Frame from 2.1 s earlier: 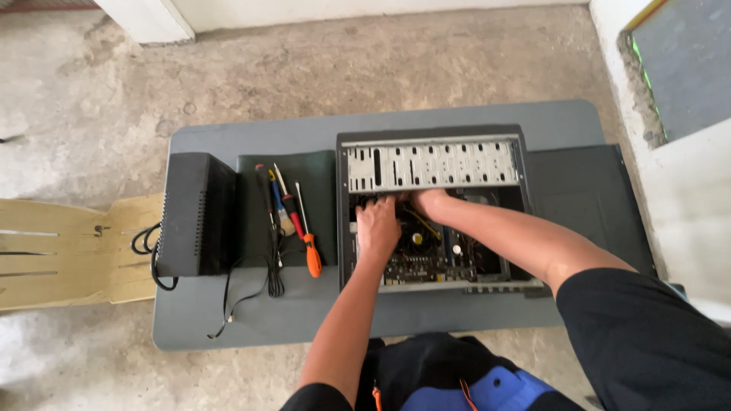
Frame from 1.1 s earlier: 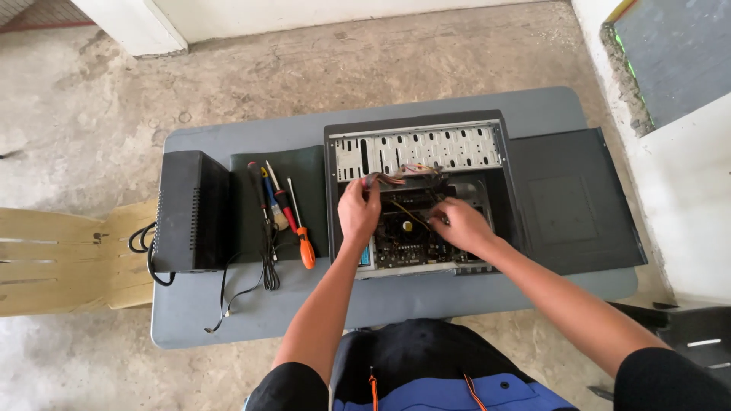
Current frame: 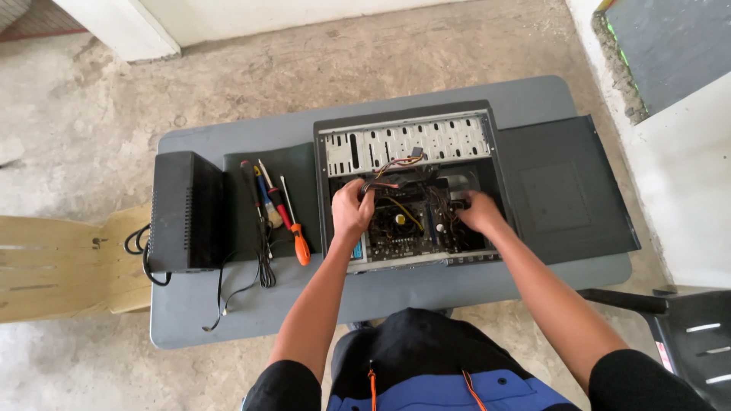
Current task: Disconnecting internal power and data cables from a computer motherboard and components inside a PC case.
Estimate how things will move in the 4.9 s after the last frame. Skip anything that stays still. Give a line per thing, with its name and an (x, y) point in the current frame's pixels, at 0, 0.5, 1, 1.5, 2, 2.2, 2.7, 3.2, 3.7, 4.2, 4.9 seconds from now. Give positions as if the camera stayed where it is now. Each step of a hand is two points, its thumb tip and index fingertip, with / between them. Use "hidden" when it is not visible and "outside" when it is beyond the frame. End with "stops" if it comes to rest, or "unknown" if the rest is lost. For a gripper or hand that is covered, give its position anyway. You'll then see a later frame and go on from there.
multicolored power cable bundle: (391, 178) (392, 176) (392, 177) (392, 176) (391, 177) (396, 177) (406, 179) stops
left hand: (367, 187)/(365, 203) (368, 188)/(362, 203) (369, 189)/(363, 202) (367, 189)/(364, 202) (375, 190)/(371, 199) (391, 200)/(375, 183) (296, 256)/(286, 259) (287, 227)/(280, 237) (304, 220)/(291, 230) (254, 251)/(245, 250) (265, 235)/(263, 243)
right hand: (455, 211)/(462, 198) (460, 202)/(464, 202) (443, 210)/(448, 202) (446, 207)/(461, 207) (442, 228)/(462, 193) (440, 234)/(450, 233) (442, 236)/(449, 250) (439, 237)/(451, 254) (441, 236)/(450, 249) stops

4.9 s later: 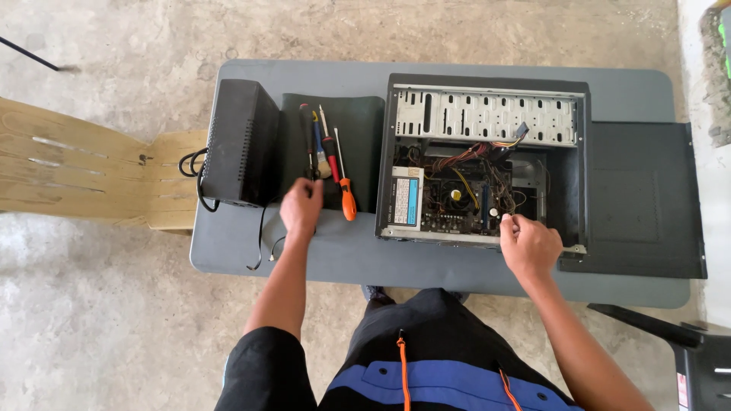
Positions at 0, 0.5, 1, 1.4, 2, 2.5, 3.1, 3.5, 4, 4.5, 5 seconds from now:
long orange and black screwdriver: hidden hidden hidden hidden hidden hidden hidden hidden (594, 230) (510, 303) (439, 311)
left hand: (319, 182)/(315, 190) (355, 206)/(343, 188) (344, 179)/(334, 176) (314, 180)/(298, 182) (296, 192)/(298, 195) (320, 193)/(301, 189) (420, 170)/(380, 148) (401, 168)/(382, 155) (424, 185)/(416, 149) (422, 200)/(411, 173) (428, 190)/(412, 173)
right hand: (507, 218)/(511, 235) (506, 219)/(510, 236) (507, 221)/(510, 237) (508, 221)/(511, 239) (507, 220)/(510, 239) (614, 214)/(613, 212) (561, 235)/(558, 227) (563, 239)/(562, 229) (602, 234)/(582, 250) (491, 306)/(494, 305) (442, 328)/(443, 349)

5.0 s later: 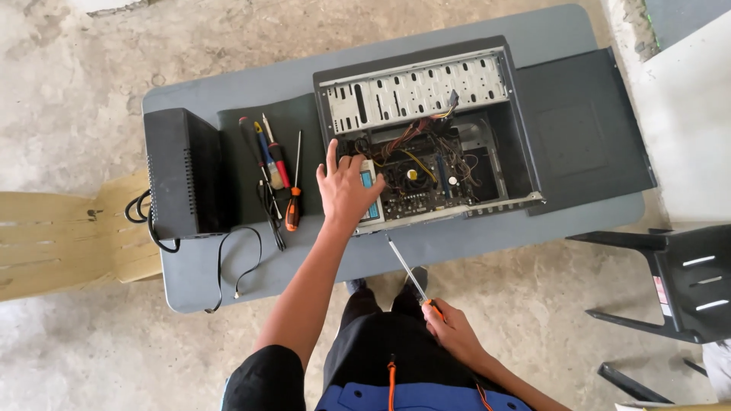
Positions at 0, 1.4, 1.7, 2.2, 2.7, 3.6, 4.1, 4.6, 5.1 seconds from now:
long orange and black screwdriver: (419, 289) (406, 292) (406, 294) (401, 298) (401, 295) stops
right hand: (425, 304)/(431, 324) (408, 303)/(408, 324) (407, 303)/(406, 326) (410, 308)/(398, 332) (397, 312)/(401, 317) (404, 314)/(403, 311) (403, 314)/(407, 309) (404, 315)/(411, 306) (406, 306)/(411, 305)

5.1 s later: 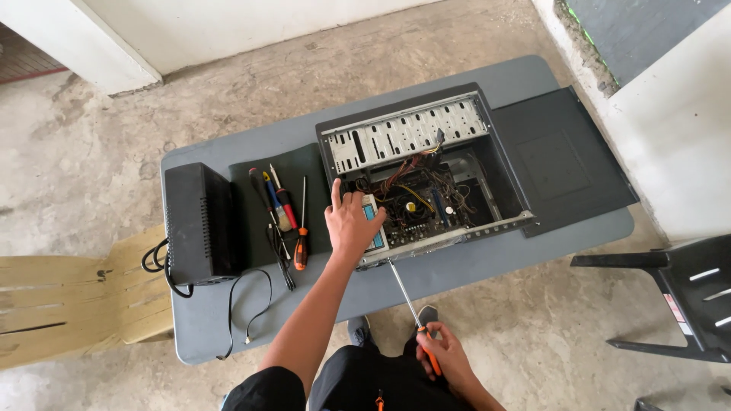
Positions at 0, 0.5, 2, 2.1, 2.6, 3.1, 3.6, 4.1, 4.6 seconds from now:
long orange and black screwdriver: (417, 321) (416, 319) (420, 314) (423, 315) (423, 314) (423, 315) (429, 309) (433, 314) (402, 325)
left hand: (383, 208)/(362, 200) (382, 208)/(362, 201) (390, 262)/(396, 268) (394, 262)/(395, 267) (391, 262)/(395, 264) (388, 262)/(397, 264) (393, 261)/(394, 260) (393, 267)/(395, 267) (342, 286)/(342, 289)
right hand: (419, 334)/(423, 333) (419, 337)/(425, 334) (424, 347)/(431, 334) (425, 346)/(434, 331) (427, 337)/(423, 330) (427, 335)/(419, 329) (436, 332)/(432, 322) (441, 336)/(438, 329) (413, 346)/(411, 341)

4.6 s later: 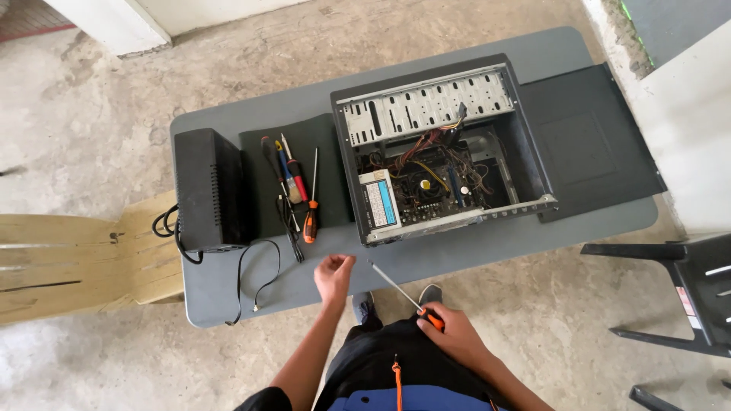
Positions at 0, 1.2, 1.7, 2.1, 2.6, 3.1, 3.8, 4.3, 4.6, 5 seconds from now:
left hand: (351, 259)/(350, 262) (393, 174)/(383, 158) (393, 174)/(380, 171) (392, 173)/(379, 171) (393, 174)/(379, 172) (392, 174)/(379, 174) (394, 174)/(378, 174) (394, 173)/(379, 174) (394, 174)/(379, 174) (377, 164)/(376, 160)
right hand: (420, 321)/(418, 316) (406, 315)/(401, 320) (407, 314)/(401, 329) (406, 315)/(401, 329) (406, 316)/(402, 329) (417, 309)/(396, 332) (412, 314)/(397, 331) (410, 315)/(398, 334) (411, 313)/(408, 327) (411, 311)/(417, 316)

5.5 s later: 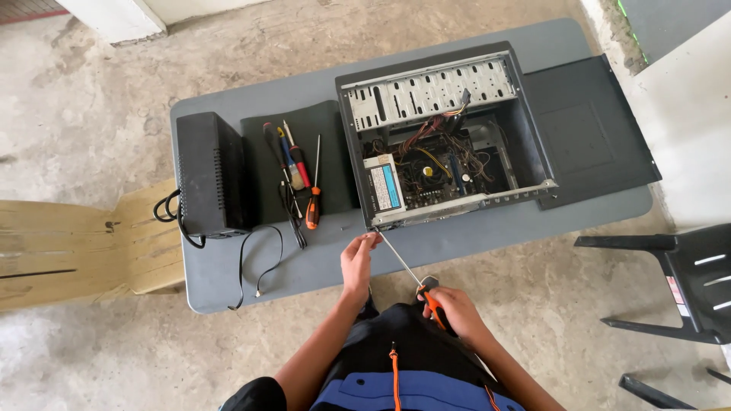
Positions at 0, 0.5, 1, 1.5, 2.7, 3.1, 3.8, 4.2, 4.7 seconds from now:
left hand: (371, 236)/(379, 236) (375, 228)/(380, 233) (373, 228)/(379, 231) (372, 233)/(379, 232) (335, 205)/(333, 221) (401, 168)/(388, 157) stops
right hand: (433, 290)/(416, 302) (427, 294)/(415, 302) (423, 302)/(431, 292) (425, 303)/(429, 296) (430, 290)/(426, 297) stops

